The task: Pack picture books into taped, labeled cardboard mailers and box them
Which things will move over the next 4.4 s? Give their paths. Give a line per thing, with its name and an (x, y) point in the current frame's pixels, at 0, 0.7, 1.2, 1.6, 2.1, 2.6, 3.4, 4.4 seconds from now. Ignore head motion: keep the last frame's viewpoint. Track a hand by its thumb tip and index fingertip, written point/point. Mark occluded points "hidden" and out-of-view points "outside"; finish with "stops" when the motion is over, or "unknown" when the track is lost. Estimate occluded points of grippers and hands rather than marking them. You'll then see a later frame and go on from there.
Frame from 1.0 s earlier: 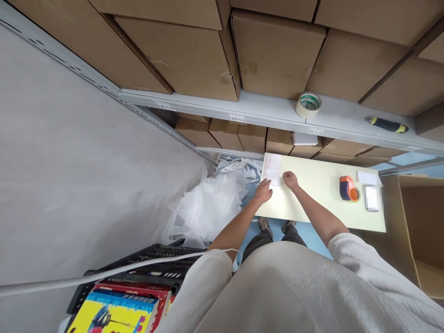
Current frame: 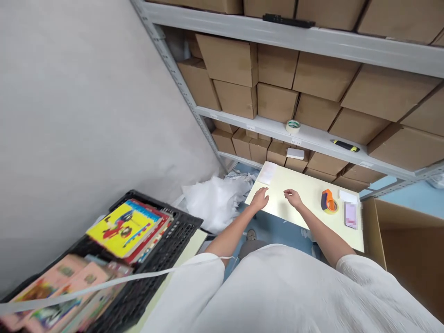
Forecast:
small cardboard mailer box with white labels: hidden hidden hidden hidden outside outside hidden (257, 194)
left hand: (267, 196)/(269, 189) (218, 238)/(216, 225) outside outside unknown
right hand: (285, 194)/(284, 193) (229, 224)/(227, 223) outside outside outside outside outside (281, 205)/(279, 197)

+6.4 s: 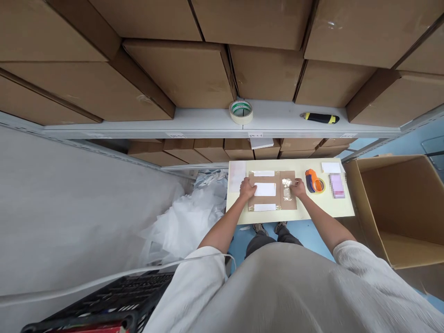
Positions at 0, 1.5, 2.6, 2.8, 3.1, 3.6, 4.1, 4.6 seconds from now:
left hand: (255, 186)/(250, 179) (256, 182)/(257, 172) (260, 178)/(255, 172) (262, 176)/(259, 171) (264, 178)/(260, 171) (266, 185)/(263, 178) (277, 195)/(280, 188) (273, 194)/(279, 187)
right hand: (292, 185)/(293, 181) (297, 173)/(291, 170) (294, 177)/(291, 175) (290, 183)/(290, 175) (293, 185)/(293, 175) (292, 191)/(292, 183) (291, 186)/(291, 178) (308, 186)/(310, 182)

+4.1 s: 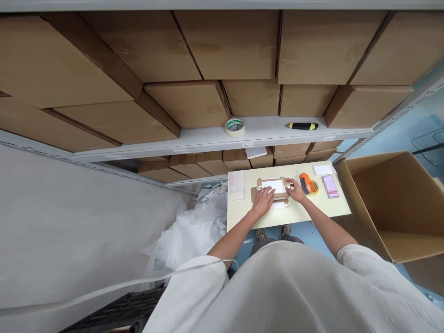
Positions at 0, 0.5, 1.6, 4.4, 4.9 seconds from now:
orange and blue tape dispenser: (308, 184) (307, 183) (280, 180) stops
left hand: (273, 198)/(275, 192) (270, 198)/(275, 191) (267, 198)/(275, 190) (252, 184)/(245, 179) (246, 190)/(241, 187)
right hand: (286, 188)/(285, 181) (303, 189)/(304, 185) (289, 178)/(288, 174) (288, 188)/(285, 182) (293, 186)/(287, 181)

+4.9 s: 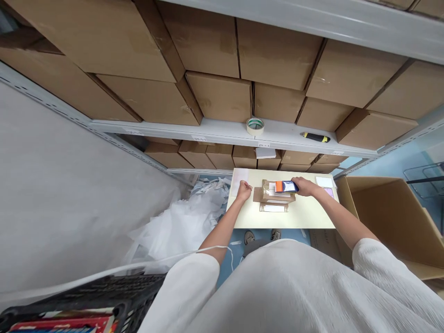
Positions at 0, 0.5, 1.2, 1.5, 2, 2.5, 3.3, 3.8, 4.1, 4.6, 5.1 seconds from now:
small cardboard mailer box with white labels: (275, 195) (275, 194) (275, 196) (277, 196) (280, 195) (283, 194) stops
orange and blue tape dispenser: (286, 186) (285, 185) (284, 187) (284, 188) (292, 189) (319, 192) (301, 191) (299, 195) (307, 197) (313, 194) (313, 192)
left hand: (250, 188)/(246, 185) (259, 190)/(255, 187) (265, 189)/(264, 180) (272, 202)/(272, 180) stops
right hand: (297, 192)/(292, 186) (296, 191)/(291, 185) (294, 192)/(289, 184) (291, 192)/(288, 185) (301, 193)/(298, 189) (328, 196)/(324, 192) (307, 195)/(303, 190) (302, 199)/(299, 194) (305, 201)/(308, 199) (315, 198)/(315, 198) (312, 199)/(313, 196)

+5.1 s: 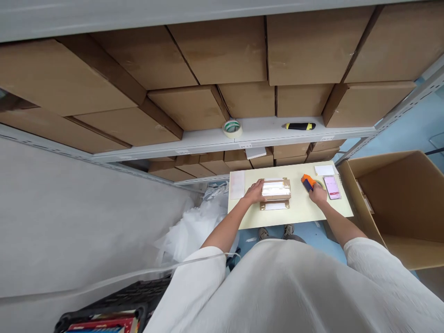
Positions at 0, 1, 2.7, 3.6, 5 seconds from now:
small cardboard mailer box with white labels: (275, 192) (275, 191) (272, 184) stops
left hand: (266, 201)/(265, 180) (264, 182)/(265, 180) (252, 184)/(251, 182) (267, 201)/(266, 177) (234, 187)/(231, 185)
right hand: (312, 190)/(312, 186) (284, 183)/(287, 179) (293, 181)/(290, 182) (286, 189)/(288, 185) (285, 195)/(280, 174)

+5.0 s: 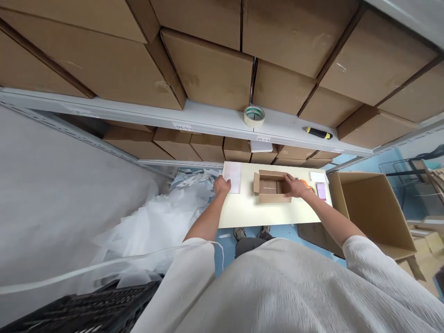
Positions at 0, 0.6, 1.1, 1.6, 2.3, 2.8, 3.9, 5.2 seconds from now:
white foam-wrapped picture book: (232, 178) (234, 177) (254, 174) (281, 169) (277, 187) (275, 187) (275, 187) hidden
right hand: (285, 197)/(282, 176) (285, 198)/(282, 176) (285, 198)/(282, 176) (284, 197)/(283, 177) (287, 196)/(290, 174) (300, 182)/(297, 180) (291, 184)/(288, 180) (306, 196)/(306, 191)

